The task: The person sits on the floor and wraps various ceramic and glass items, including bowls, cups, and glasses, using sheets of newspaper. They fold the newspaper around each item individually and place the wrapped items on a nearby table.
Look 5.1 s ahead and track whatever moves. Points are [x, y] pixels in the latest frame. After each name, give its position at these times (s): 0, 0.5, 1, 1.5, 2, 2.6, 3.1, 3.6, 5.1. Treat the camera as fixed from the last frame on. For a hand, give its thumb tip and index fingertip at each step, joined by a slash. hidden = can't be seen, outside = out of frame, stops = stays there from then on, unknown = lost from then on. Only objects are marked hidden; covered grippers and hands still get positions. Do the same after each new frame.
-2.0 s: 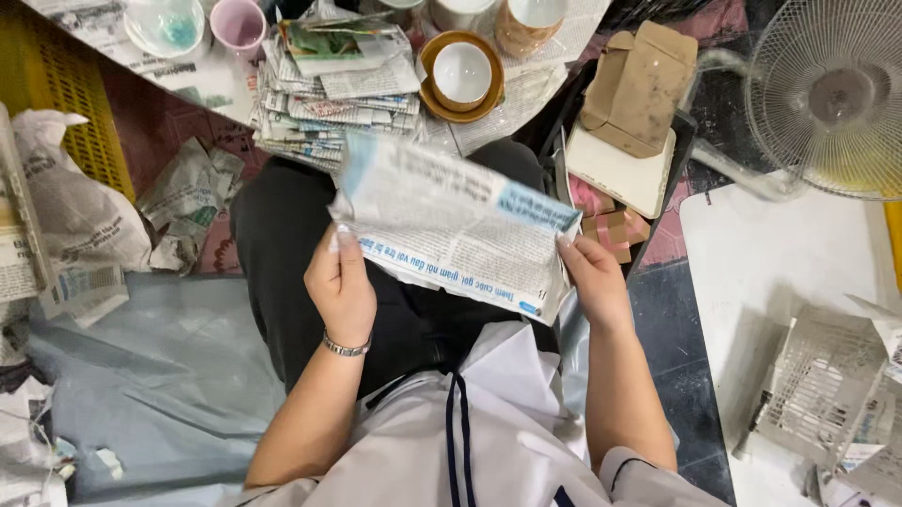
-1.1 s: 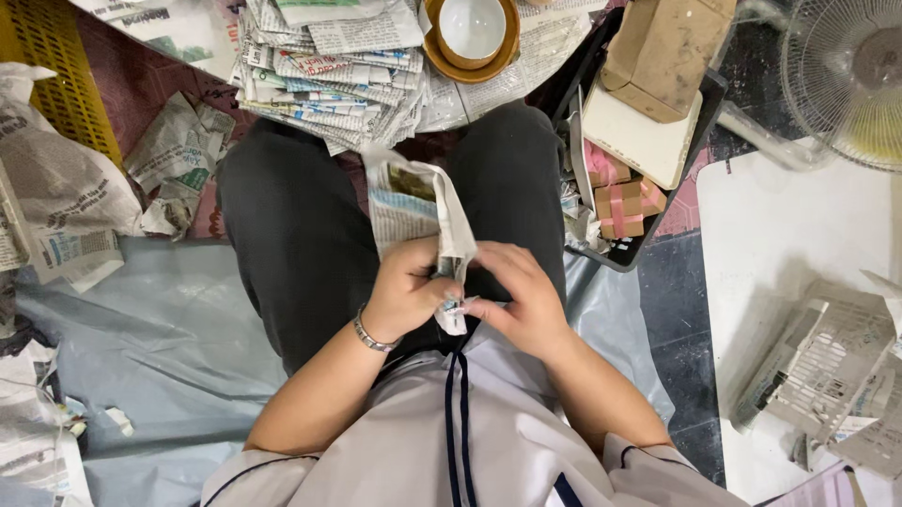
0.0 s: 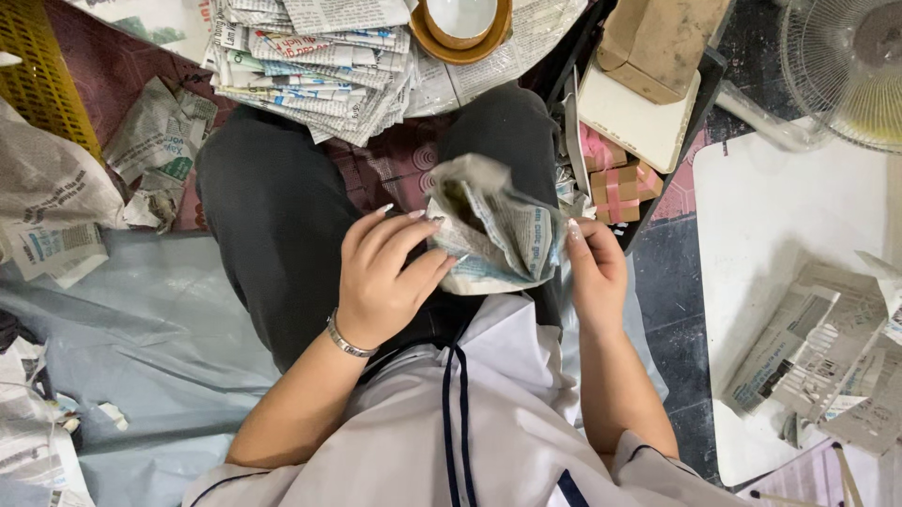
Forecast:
newspaper sheet with blue print: [490, 232] [493, 251] [503, 241] [495, 238] [510, 230] [492, 242] [503, 204] [497, 189] [463, 254]
left hand: [456, 263]/[450, 251] [463, 272]/[463, 256] [387, 216]/[368, 238] [398, 205]/[377, 195] [450, 221]/[388, 177] [511, 287]/[541, 231] [552, 298]/[568, 211] [547, 265]/[554, 217] [204, 4]/outside
right hand: [569, 234]/[563, 237] [571, 244]/[566, 242] [607, 239]/[607, 226] [600, 245]/[590, 233] [602, 246]/[588, 240] [592, 250]/[581, 243] [611, 267]/[622, 253] [503, 214]/[509, 171] [499, 229]/[524, 173]

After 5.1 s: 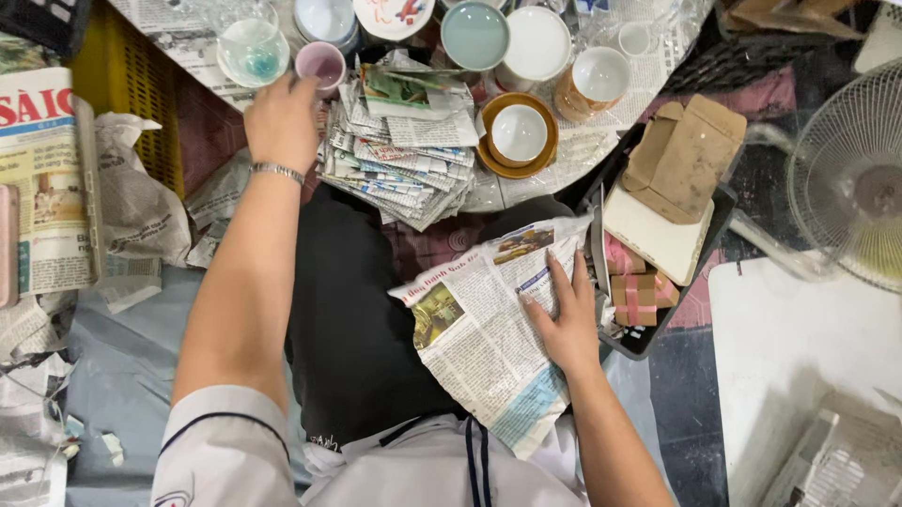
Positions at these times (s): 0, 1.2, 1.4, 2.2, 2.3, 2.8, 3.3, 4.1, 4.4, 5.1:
newspaper sheet with blue print: [490, 324] [505, 272] [499, 262] [510, 296] [515, 296] [508, 301] [517, 289] [524, 299] [522, 289] [524, 239]
pink ceramic mug: [320, 68] [530, 373] [527, 338] [253, 106] [257, 96] [306, 86] stops
clear glass mug with red logo: hidden hidden hidden hidden hidden hidden hidden outside outside [502, 295]
left hand: [312, 105]/[313, 80] [492, 390]/[475, 377] [501, 358]/[488, 344] [265, 146]/[255, 141] [273, 123]/[257, 119] [316, 113]/[304, 106] [299, 122]/[286, 90] outside outside [465, 285]/[460, 276]
right hand: [525, 305]/[551, 258] [529, 278]/[543, 220] [535, 273]/[563, 222] [537, 285]/[567, 241] [540, 285]/[568, 243] [538, 287]/[566, 250] [543, 284]/[570, 246] [550, 301]/[584, 271] [553, 291]/[586, 261] [535, 269]/[559, 228]

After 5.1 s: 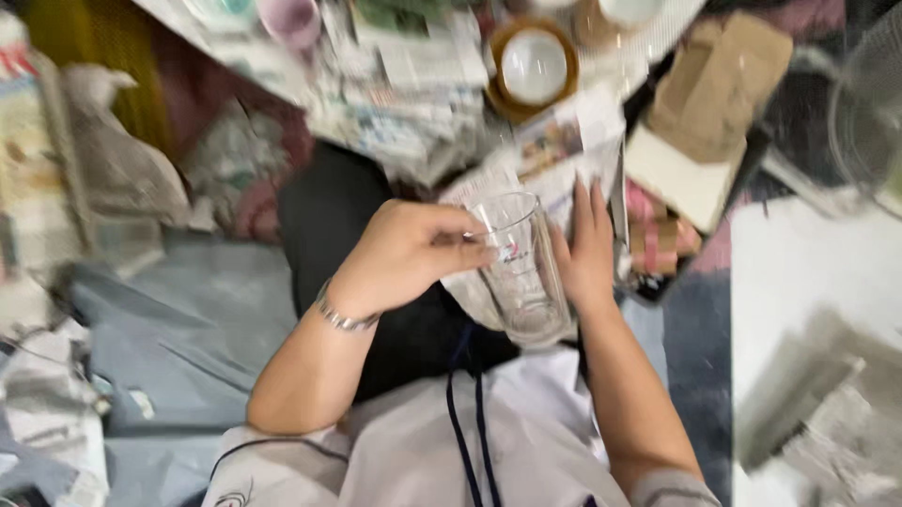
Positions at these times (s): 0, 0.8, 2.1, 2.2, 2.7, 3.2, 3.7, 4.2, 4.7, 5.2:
newspaper sheet with blue print: [543, 197] [536, 211] [533, 217] stops
clear glass mug with red logo: [521, 268] [513, 283] [509, 287] stops
left hand: [480, 256]/[474, 245] [505, 260]/[497, 256] [501, 269]/[498, 255] [500, 271]/[500, 254] [497, 277]/[492, 266] [489, 271]/[490, 265] stops
right hand: [553, 230]/[582, 185] [559, 217]/[589, 177] stops

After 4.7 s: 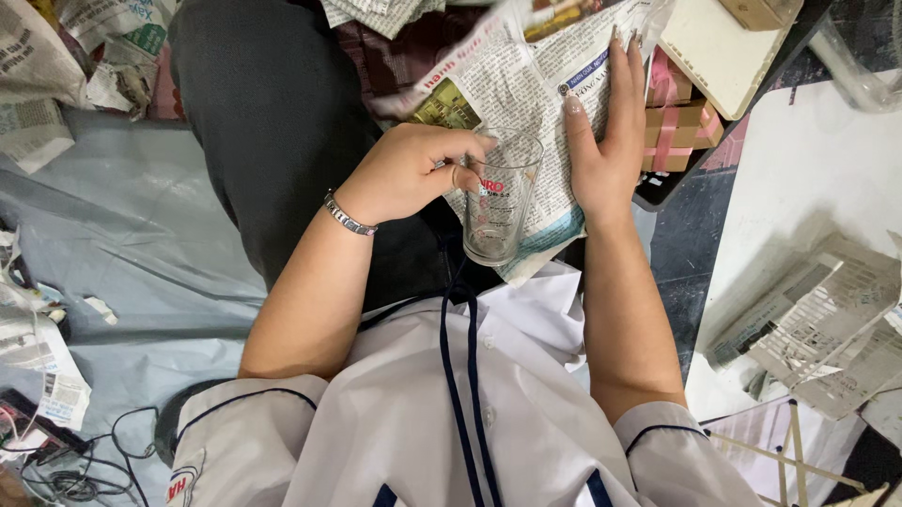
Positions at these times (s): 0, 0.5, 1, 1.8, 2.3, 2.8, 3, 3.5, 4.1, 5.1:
newspaper sheet with blue print: [531, 103] [528, 103] [525, 105] [527, 104] [527, 107] [543, 126] [544, 143] [545, 123] [549, 110] [524, 137]
clear glass mug with red logo: [499, 199] [497, 199] [494, 201] [496, 202] [497, 202] [495, 200] [495, 199] [498, 207] [511, 183] [502, 188]
left hand: [471, 176]/[475, 169] [473, 178]/[470, 170] [476, 184]/[470, 170] [480, 185]/[472, 170] [483, 184]/[474, 166] [481, 179]/[487, 150] [481, 177]/[485, 150] [469, 177]/[469, 172] [475, 154]/[471, 161] [475, 218]/[452, 122]
right hand: [570, 104]/[619, 41] [566, 104]/[614, 42] [565, 107]/[612, 44] [567, 109]/[616, 45] [567, 106]/[617, 45] [543, 196]/[578, 137] [535, 222]/[563, 177] [537, 217]/[579, 130] [574, 200]/[587, 138] [526, 248]/[535, 193]

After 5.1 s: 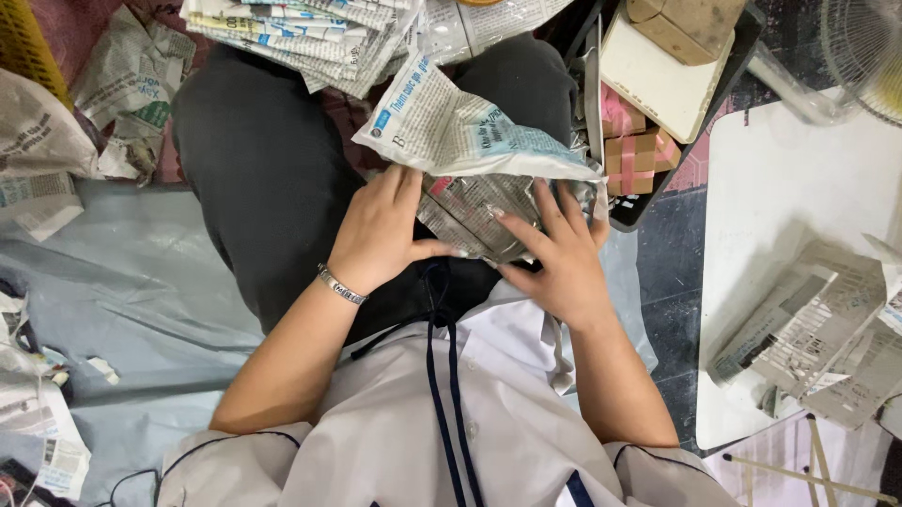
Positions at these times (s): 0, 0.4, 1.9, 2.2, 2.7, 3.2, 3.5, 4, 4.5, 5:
newspaper sheet with blue print: [486, 169] [476, 176] [479, 173] [488, 177] [485, 190] [492, 215] [492, 214] [485, 204] [467, 199] [463, 193]
left hand: [450, 245]/[420, 161] [435, 248]/[447, 170] [441, 222]/[461, 174] [432, 208]/[462, 175] [444, 242]/[462, 192] [488, 261]/[490, 218] [484, 253]/[481, 201] [478, 239]/[469, 200] [470, 231]/[481, 206] [486, 295]/[473, 210]
right hand: [502, 270]/[502, 217] [507, 272]/[500, 219] [499, 274]/[499, 217] [499, 282]/[542, 206] [565, 266]/[566, 258] [613, 271]/[627, 263] [494, 322]/[506, 311] [509, 258]/[523, 200] [512, 276]/[498, 221] [501, 245]/[495, 212]

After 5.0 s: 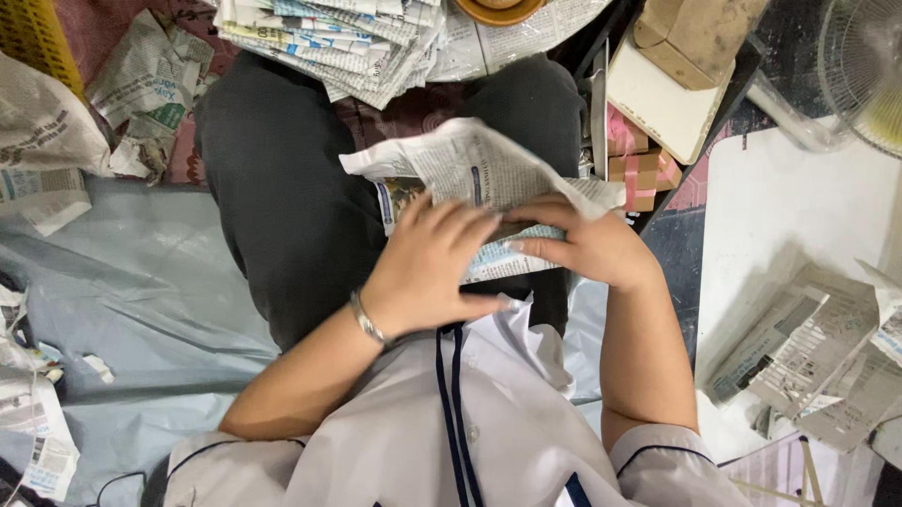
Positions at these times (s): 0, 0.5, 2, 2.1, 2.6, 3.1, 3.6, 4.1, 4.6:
newspaper sheet with blue print: [482, 197] [480, 199] [518, 215] [518, 220] [472, 168] [464, 179] [490, 325] [493, 251] [493, 261]
left hand: [500, 297]/[491, 213] [491, 288]/[501, 221] [485, 274]/[493, 205] [481, 276]/[489, 204] [485, 256]/[460, 213] [498, 266]/[487, 200] [476, 271]/[458, 226] [461, 233]/[476, 200] [473, 256]/[503, 221]
right hand: [517, 249]/[512, 217] [537, 250]/[554, 216] [517, 269]/[514, 217] [510, 274]/[515, 221] [498, 242]/[540, 187] [496, 266]/[534, 201] [536, 316]/[559, 236] [508, 296]/[529, 264] [635, 235]/[650, 233]

